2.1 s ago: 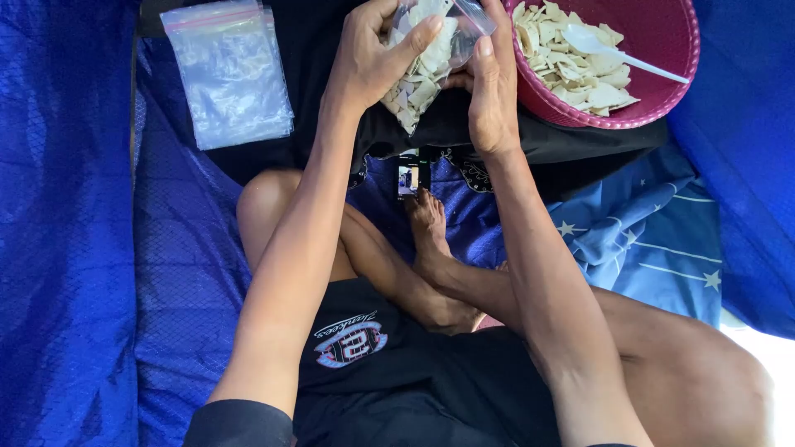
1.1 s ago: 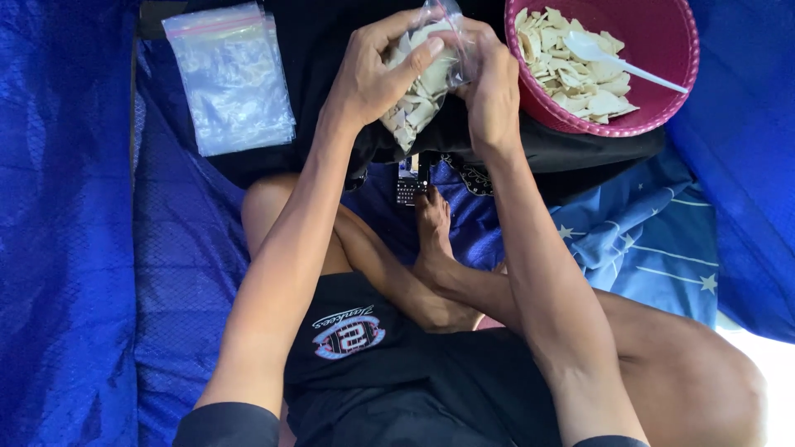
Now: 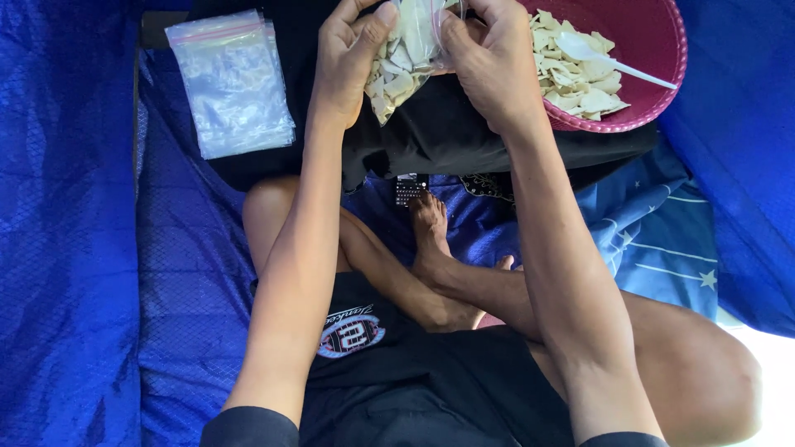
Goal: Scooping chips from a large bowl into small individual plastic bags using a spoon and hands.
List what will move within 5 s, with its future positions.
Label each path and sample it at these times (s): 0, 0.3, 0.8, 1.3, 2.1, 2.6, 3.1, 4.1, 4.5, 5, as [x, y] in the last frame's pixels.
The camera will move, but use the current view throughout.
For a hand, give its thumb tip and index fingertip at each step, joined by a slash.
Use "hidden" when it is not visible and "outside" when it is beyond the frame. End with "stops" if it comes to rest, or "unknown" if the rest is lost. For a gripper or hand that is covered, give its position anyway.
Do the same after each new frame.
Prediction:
clear zip bag filled with chips: [407, 52] [406, 51] [407, 51] [408, 57] [412, 65] [408, 67] [407, 77] [406, 76] [408, 75] [406, 69]
left hand: [388, 18]/outside [385, 16]/outside [392, 17]/[403, 7] [377, 10]/[395, 44] [409, 40]/[408, 55] [391, 24]/[383, 67] [405, 38]/[411, 28] [404, 37]/[410, 25] [401, 34]/[410, 23] [396, 25]/[408, 26]
right hand: [442, 17]/[433, 9] [440, 19]/[429, 2] [438, 18]/[430, 1] [429, 21]/outside [424, 28]/[419, 7] [423, 38]/[417, 7] [430, 38]/[414, 32] [429, 39]/[411, 31] [427, 37]/[412, 30] [420, 38]/[406, 21]

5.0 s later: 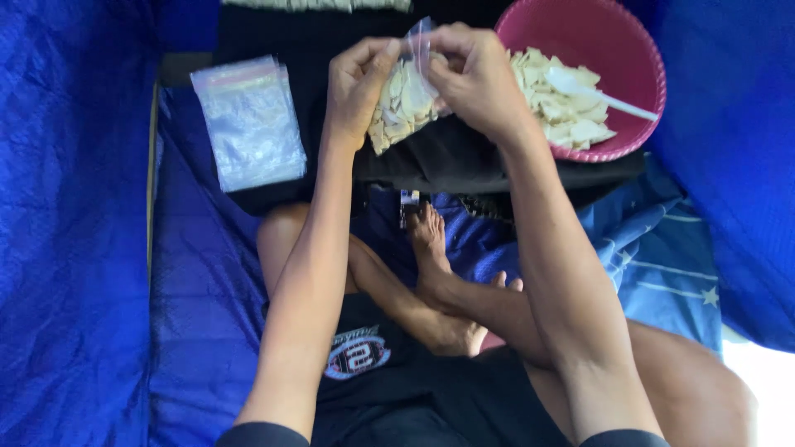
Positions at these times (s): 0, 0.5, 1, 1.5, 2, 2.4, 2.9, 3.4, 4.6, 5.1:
clear zip bag filled with chips: [406, 92] [420, 87] [417, 88] [429, 55] [413, 60] stops
left hand: [396, 51]/[408, 52] [410, 41]/[408, 81] [409, 50]/[403, 78] [400, 37]/[379, 27] [401, 48]/outside [399, 46]/outside stops
right hand: [419, 63]/[405, 49] [435, 59]/[423, 47] [432, 53]/[417, 39] [445, 38]/[447, 5] [446, 43]/[443, 43] [446, 49]/[441, 48] [441, 50]/[440, 49] stops

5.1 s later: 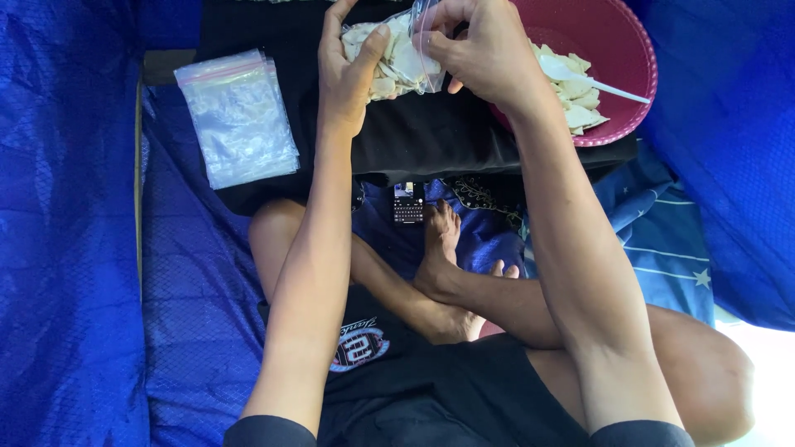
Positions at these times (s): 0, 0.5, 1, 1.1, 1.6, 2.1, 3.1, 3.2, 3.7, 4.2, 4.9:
clear zip bag filled with chips: [393, 55] [391, 55] [392, 55] [392, 56] [392, 55] [391, 54] [390, 52] [389, 52] [385, 40] [382, 38] [395, 40]
left hand: [381, 37]/outside [382, 36]/outside [382, 38]/outside [383, 38]/outside [383, 36]/outside [381, 38]/outside [378, 34]/outside [376, 33]/outside [366, 19]/outside [365, 12]/outside [377, 10]/outside
right hand: [418, 40]/[418, 38] [420, 38]/[417, 37] [416, 40]/[416, 40] [419, 39]/[417, 42] [416, 39]/[415, 42] [412, 40]/[415, 41] [413, 39]/[415, 35] [412, 34]/[412, 36] [411, 34]/[414, 11] [403, 55]/[422, 10] [410, 56]/[435, 15]

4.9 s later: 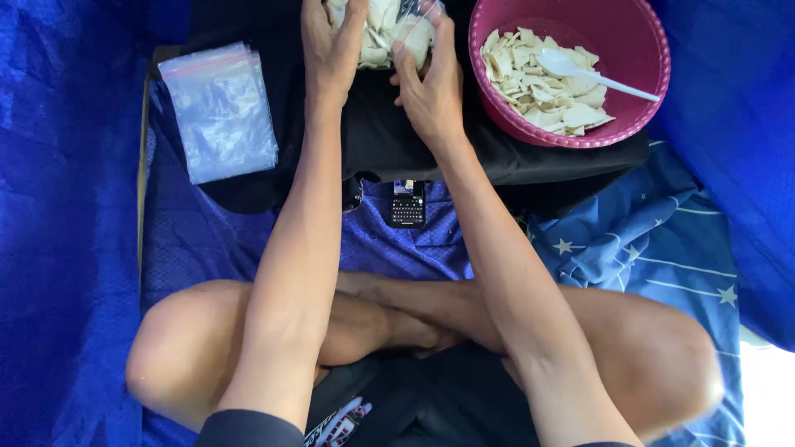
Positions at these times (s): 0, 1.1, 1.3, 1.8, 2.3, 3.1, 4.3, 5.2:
clear zip bag filled with chips: [383, 29] outside outside outside outside [388, 3] [386, 18] [387, 14]
left hand: outside outside outside outside outside [391, 22]/[388, 6] [387, 5]/[385, 20] [389, 3]/[386, 16]
right hand: [399, 45]/[423, 3] outside outside outside [407, 3]/[396, 15] outside [406, 38]/outside [402, 36]/outside

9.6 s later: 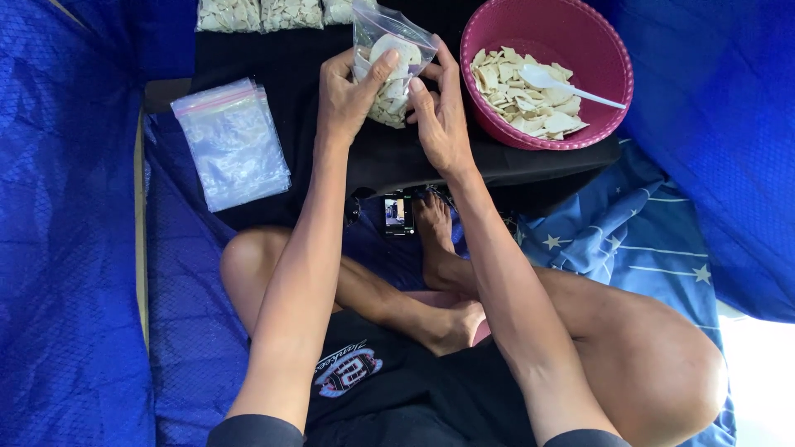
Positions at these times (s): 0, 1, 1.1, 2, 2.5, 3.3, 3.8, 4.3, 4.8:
left hand: [394, 58]/[393, 68] [394, 58]/[393, 68] [394, 58]/[392, 69] [393, 58]/[394, 67] [395, 60]/[393, 68] [393, 58]/[392, 67] [394, 57]/[391, 74] [383, 48]/[383, 76] [379, 47]/[371, 84]

